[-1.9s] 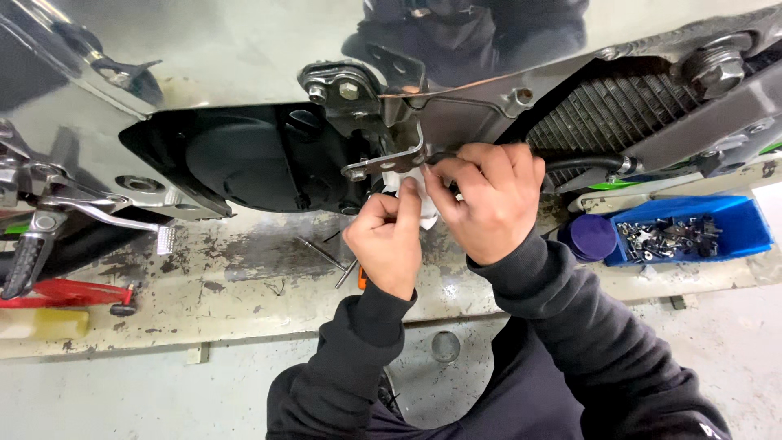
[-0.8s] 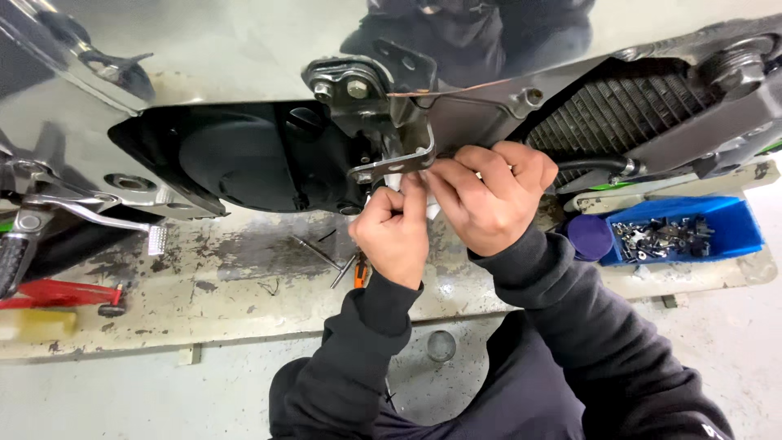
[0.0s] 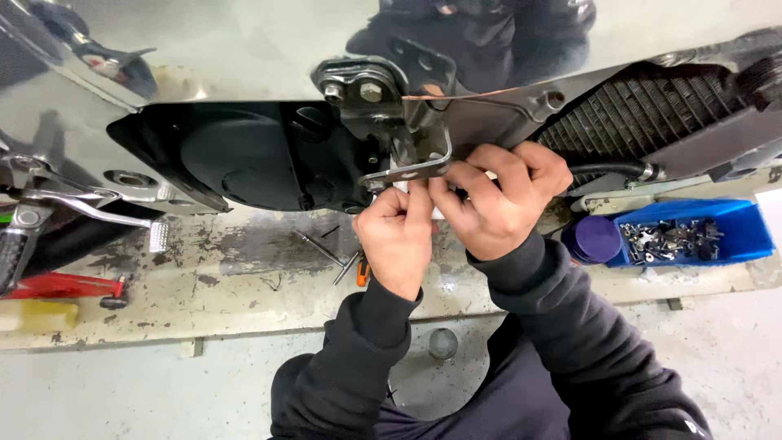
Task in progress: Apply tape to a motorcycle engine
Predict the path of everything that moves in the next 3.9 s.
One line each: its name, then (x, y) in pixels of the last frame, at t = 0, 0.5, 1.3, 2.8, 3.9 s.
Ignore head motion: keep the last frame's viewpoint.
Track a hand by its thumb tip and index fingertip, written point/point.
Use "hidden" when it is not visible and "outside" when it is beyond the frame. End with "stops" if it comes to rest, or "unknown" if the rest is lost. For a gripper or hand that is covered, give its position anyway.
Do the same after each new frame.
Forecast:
left hand: (419, 178)/(430, 217) (423, 176)/(419, 222) (431, 176)/(429, 228) (435, 182)/(421, 229) (427, 196)/(437, 172)
right hand: (445, 163)/(447, 175) (447, 155)/(456, 169) (445, 156)/(445, 170) (455, 156)/(446, 156) (468, 152)/(453, 144)

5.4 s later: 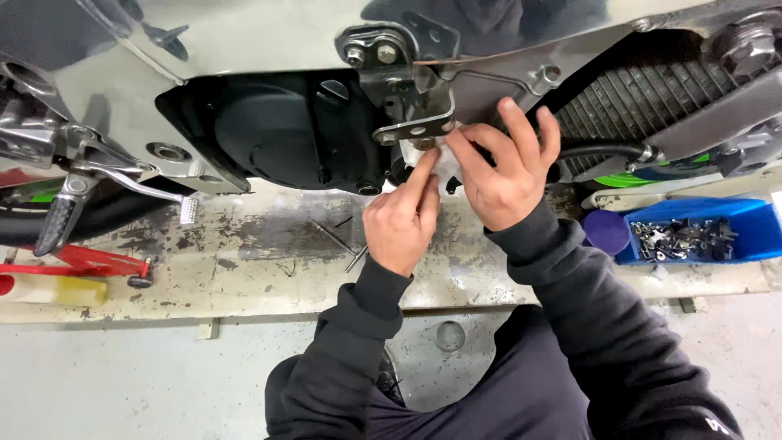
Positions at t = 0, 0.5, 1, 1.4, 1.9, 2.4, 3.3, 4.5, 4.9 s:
crumpled piece of white masking tape: (431, 159) (421, 155) (417, 157) (417, 158) (414, 157) (415, 157) (441, 155) (424, 158) (421, 160)
left hand: (431, 178)/(435, 152) (438, 184)/(432, 153) (439, 185)/(432, 153) (438, 187)/(432, 156) (431, 189)/(432, 156) (429, 186)/(431, 158) (443, 167)/(445, 150) (446, 174)/(441, 155) (447, 174)/(442, 157)
right hand: (466, 133)/(444, 129) (464, 122)/(450, 106) (445, 130)/(452, 133) (445, 134)/(461, 138) (449, 142)/(461, 134) (444, 136)/(458, 141) (482, 139)/(485, 139) (461, 140)/(465, 142) (452, 139)/(469, 151)

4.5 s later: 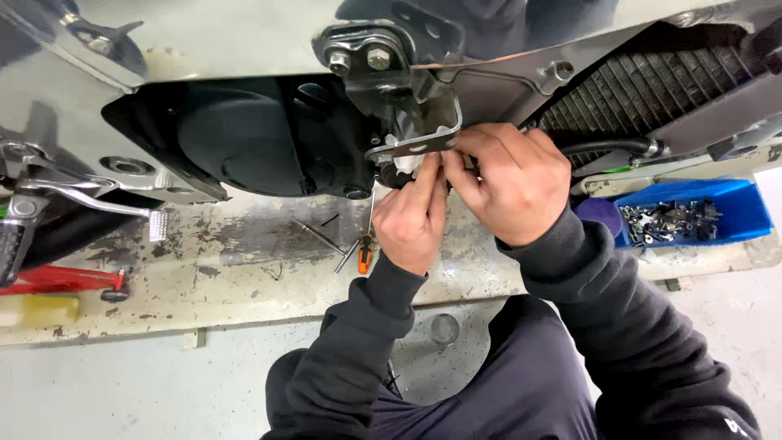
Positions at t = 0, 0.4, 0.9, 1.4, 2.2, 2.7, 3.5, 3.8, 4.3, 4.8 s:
right hand: (455, 141)/(460, 143) (445, 140)/(464, 153) (453, 139)/(471, 152) (449, 147)/(488, 167) (445, 134)/(471, 149) (449, 160)/(489, 173) (443, 146)/(482, 176) (446, 143)/(469, 159) (428, 157)/(463, 149) (461, 145)/(472, 140)

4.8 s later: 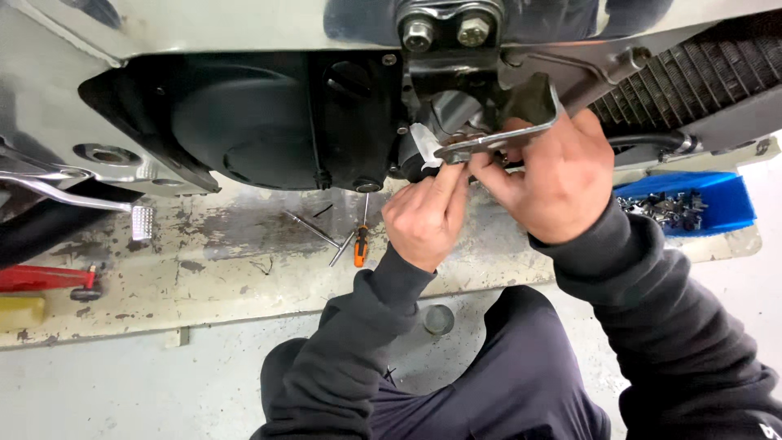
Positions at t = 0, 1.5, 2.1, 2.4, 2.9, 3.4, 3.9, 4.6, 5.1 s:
roll of white masking tape: (437, 319) (437, 319) (437, 319) (437, 319) (437, 319) (437, 319) (437, 319) (436, 311) (474, 329)
crumpled piece of white masking tape: (433, 147) (460, 159) (469, 150) (469, 146) stops
left hand: (461, 172)/(458, 155) (454, 165)/(460, 150) (466, 168)/(460, 153) (465, 171)/(464, 149) (446, 176)/(445, 171) (454, 182)/(443, 191) (439, 195)/(439, 171) (446, 308)/(435, 297) (459, 301)/(443, 284)
right hand: (490, 137)/(505, 132) (518, 134)/(506, 129) (522, 123)/(557, 138) (542, 113)/(562, 139) (513, 104)/(557, 130) (457, 312)/(472, 311) (447, 374)/(436, 350) (429, 322)/(434, 317) (474, 311)/(461, 310)

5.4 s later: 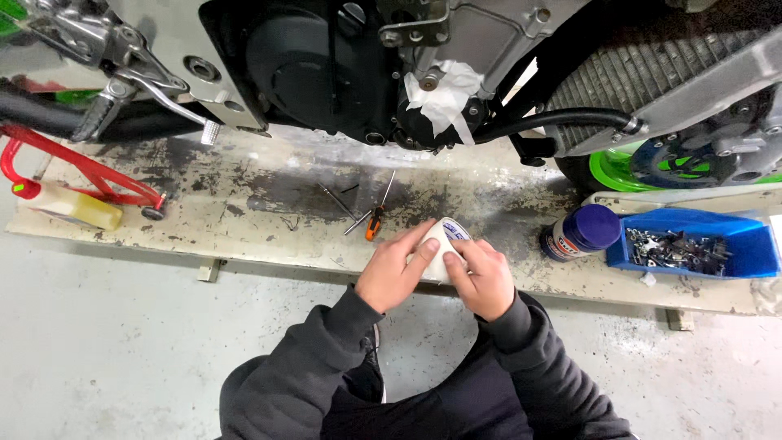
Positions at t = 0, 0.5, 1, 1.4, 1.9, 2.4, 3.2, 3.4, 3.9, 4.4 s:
roll of white masking tape: (445, 249) (451, 258) (464, 248) (455, 255) (462, 245) (477, 251) (466, 264) (461, 271) (473, 253) (498, 251)
strip of white masking tape: hidden hidden hidden hidden (435, 240) (436, 243) (423, 270) (428, 281) (423, 289) (401, 286)
left hand: (436, 235)/(433, 217) (439, 239)/(444, 228) (446, 260)/(446, 252) (434, 250)/(442, 249) (423, 235)/(422, 231) (406, 229)/(407, 226) (400, 224)/(355, 191) (451, 273)/(446, 262) (444, 272)/(446, 274) (417, 248)/(422, 250)
right hand: (447, 255)/(445, 250) (455, 288)/(456, 256) (452, 271)/(460, 248) (453, 273)/(462, 264) (436, 252)/(463, 212) (448, 262)/(471, 238) (451, 256)/(462, 256) (446, 265)/(443, 261) (450, 273)/(446, 268) (497, 269)/(499, 274)

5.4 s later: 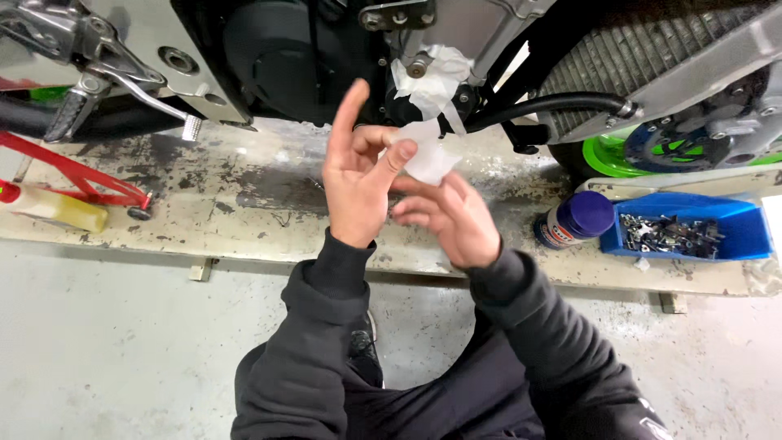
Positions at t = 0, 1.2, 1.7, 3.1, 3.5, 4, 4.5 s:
strip of white masking tape: (426, 152) (431, 80) (430, 67) (450, 90) (447, 89) (446, 87) (447, 83)
right hand: (441, 174)/(414, 162) (449, 81)/(465, 90) (447, 78)/(454, 120) (439, 80)/(453, 95) (435, 82)/(447, 103) (440, 76)/(445, 111) (434, 80)/(458, 125)

